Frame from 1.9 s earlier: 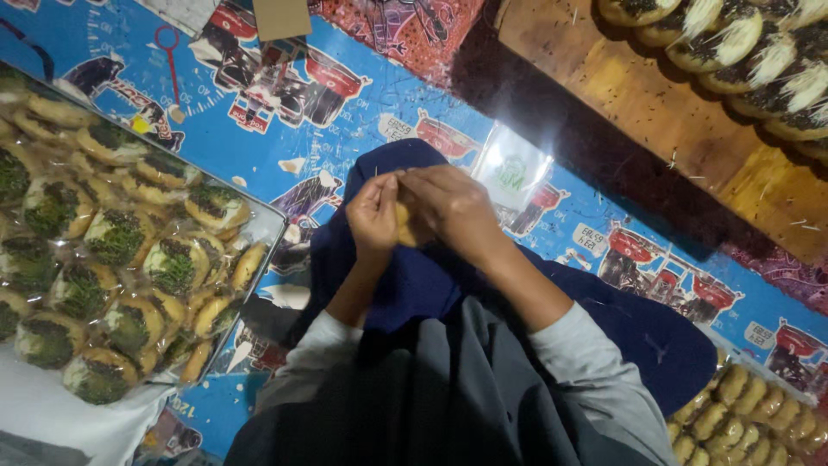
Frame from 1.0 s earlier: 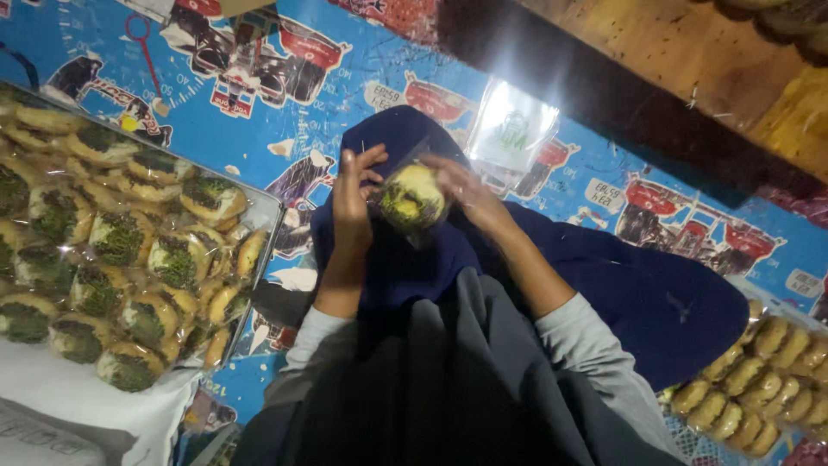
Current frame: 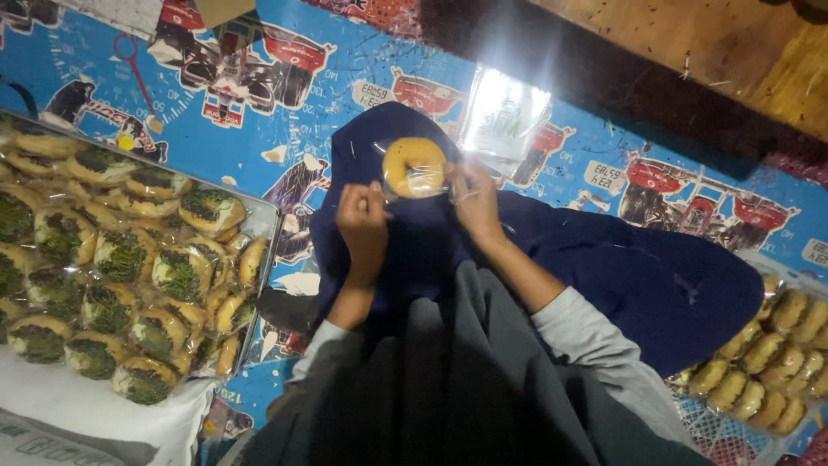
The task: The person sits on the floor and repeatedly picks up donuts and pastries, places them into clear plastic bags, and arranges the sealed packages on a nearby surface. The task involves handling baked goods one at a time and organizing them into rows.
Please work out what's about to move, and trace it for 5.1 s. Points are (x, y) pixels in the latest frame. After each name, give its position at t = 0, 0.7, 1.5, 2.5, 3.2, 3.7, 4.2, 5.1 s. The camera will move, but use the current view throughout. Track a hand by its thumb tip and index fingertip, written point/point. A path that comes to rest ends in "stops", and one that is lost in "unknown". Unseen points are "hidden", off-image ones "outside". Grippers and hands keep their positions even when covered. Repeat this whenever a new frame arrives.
topped donut in clear bag: (414, 168) (567, 156) (570, 168) stops
chocolate and cheese donut: hidden hidden hidden outside outside (492, 70) (390, 206) (408, 205)
clear plastic bag with green logo: (505, 116) (506, 118) (536, 103) outside (537, 1) (488, 88) (398, 196) (408, 199)
left hand: (379, 179)/(382, 193) (506, 85)/(514, 74) (531, 76)/(541, 50) outside (549, 48)/(510, 0) (506, 147)/(501, 113) (373, 159)/(379, 149) (355, 174)/(348, 147)
right hand: (455, 164)/(450, 172) (592, 131)/(614, 118) (556, 87)/(567, 52) outside (531, 21)/outside (487, 112)/(503, 52) (401, 180)/(399, 167) (434, 190)/(424, 167)

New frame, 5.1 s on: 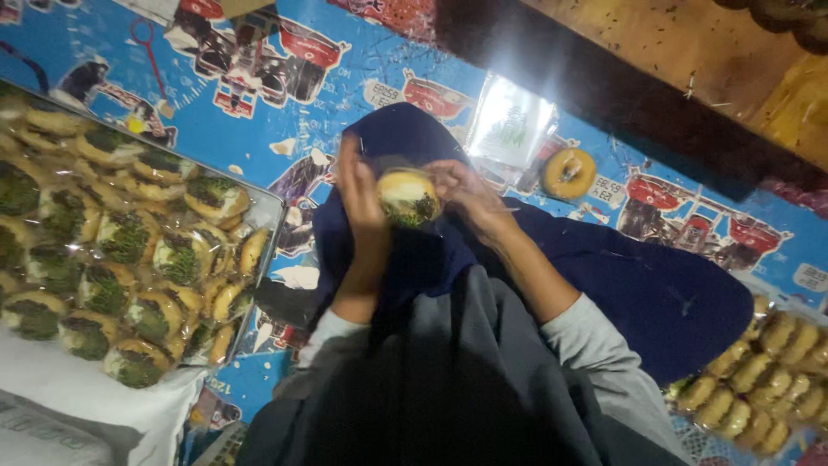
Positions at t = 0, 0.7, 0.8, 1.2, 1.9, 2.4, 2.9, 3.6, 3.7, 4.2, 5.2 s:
chocolate and cheese donut: (409, 197) (416, 161) (416, 168) (491, 167) (540, 172) (574, 175) stops
clear plastic bag with green logo: (409, 197) (414, 164) (414, 171) (488, 169) hidden hidden hidden hidden hidden hidden (569, 172)
clear plastic bag with green logo: (510, 126) (510, 126) (510, 126) (510, 126) (523, 117) (530, 114) (519, 123) (515, 120) (519, 127) (544, 122) (482, 7)
left hand: (358, 166)/(353, 141) (375, 171)/(378, 185) (379, 177)/(382, 194) (467, 170)/(463, 173) (532, 110)/(534, 100) (523, 79)/(526, 71) (497, 91)/(501, 96) (483, 91)/(484, 82) (502, 97)/(502, 83) (512, 90)/(512, 81) outside
right hand: (435, 189)/(427, 167) (452, 153)/(453, 171) (450, 167)/(455, 185) (509, 151)/(509, 144) (554, 104)/(574, 92) (570, 91)/(628, 40) (541, 104)/(534, 98) (537, 94)/(544, 86) (548, 94)/(552, 82) (595, 103)/(610, 77) outside

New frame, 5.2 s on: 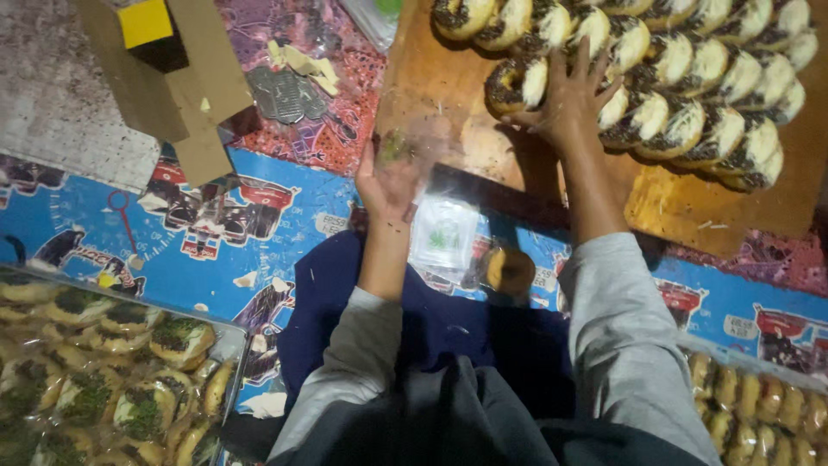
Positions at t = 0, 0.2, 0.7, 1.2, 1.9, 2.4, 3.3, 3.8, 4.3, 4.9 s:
chocolate and cheese donut: (519, 85) (511, 96) (448, 219) (454, 234) (468, 240) (482, 236) (325, 357) (323, 337) (353, 326) (362, 307)
clear plastic bag with green logo: (408, 153) (408, 154) (426, 170) (419, 183) (455, 205) (461, 219) (348, 322) (341, 301) (362, 306) (367, 298)
left hand: (367, 143)/(389, 129) (361, 144)/(386, 133) (376, 158)/(401, 133) (361, 154)/(400, 135) (417, 183)/(446, 170) (483, 267)/(480, 251) (330, 304)/(335, 291) (319, 312)/(325, 298) (305, 302)/(334, 292) (338, 316)/(336, 335)
right hand: (511, 122)/(558, 54) (497, 134)/(542, 80) (438, 233)/(478, 176) (449, 241)/(480, 187) (457, 247)/(497, 205) (481, 236)/(510, 199) (340, 331)/(328, 315) (404, 301)/(399, 272) (377, 286)/(370, 276) (401, 300)/(404, 306)

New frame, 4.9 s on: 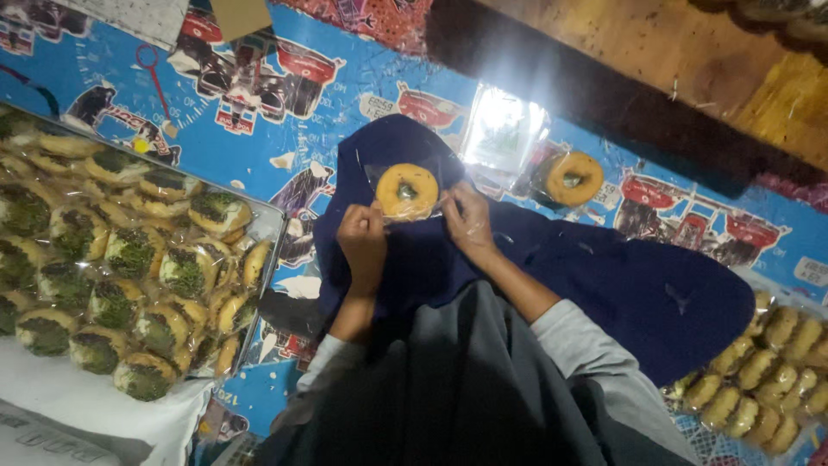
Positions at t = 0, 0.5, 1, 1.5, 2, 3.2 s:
topped donut in clear bag: hidden hidden hidden hidden (580, 156) (641, 174)
chocolate and cheese donut: (573, 179) (573, 179) (572, 172) (571, 166) (570, 159) (648, 193)
chocolate and cheese donut: (408, 192) (450, 192) (583, 164) (562, 169) (536, 159) (599, 196)
clear plastic bag with green logo: (571, 179) (571, 179) (570, 172) (569, 166) (568, 160) (639, 190)
clear plastic bag with green logo: (406, 192) (448, 191) (580, 163) (562, 169) (536, 159) (599, 196)
left hand: (377, 205)/(374, 225) (422, 200)/(419, 214) (562, 159)/(555, 158) (553, 166)/(529, 165) (531, 156)/(539, 144) (583, 195)/(587, 167)
right hand: (443, 196)/(445, 203) (489, 196)/(496, 191) (609, 159)/(599, 161) (597, 155)/(600, 153) (622, 156)/(614, 152) (657, 203)/(669, 181)

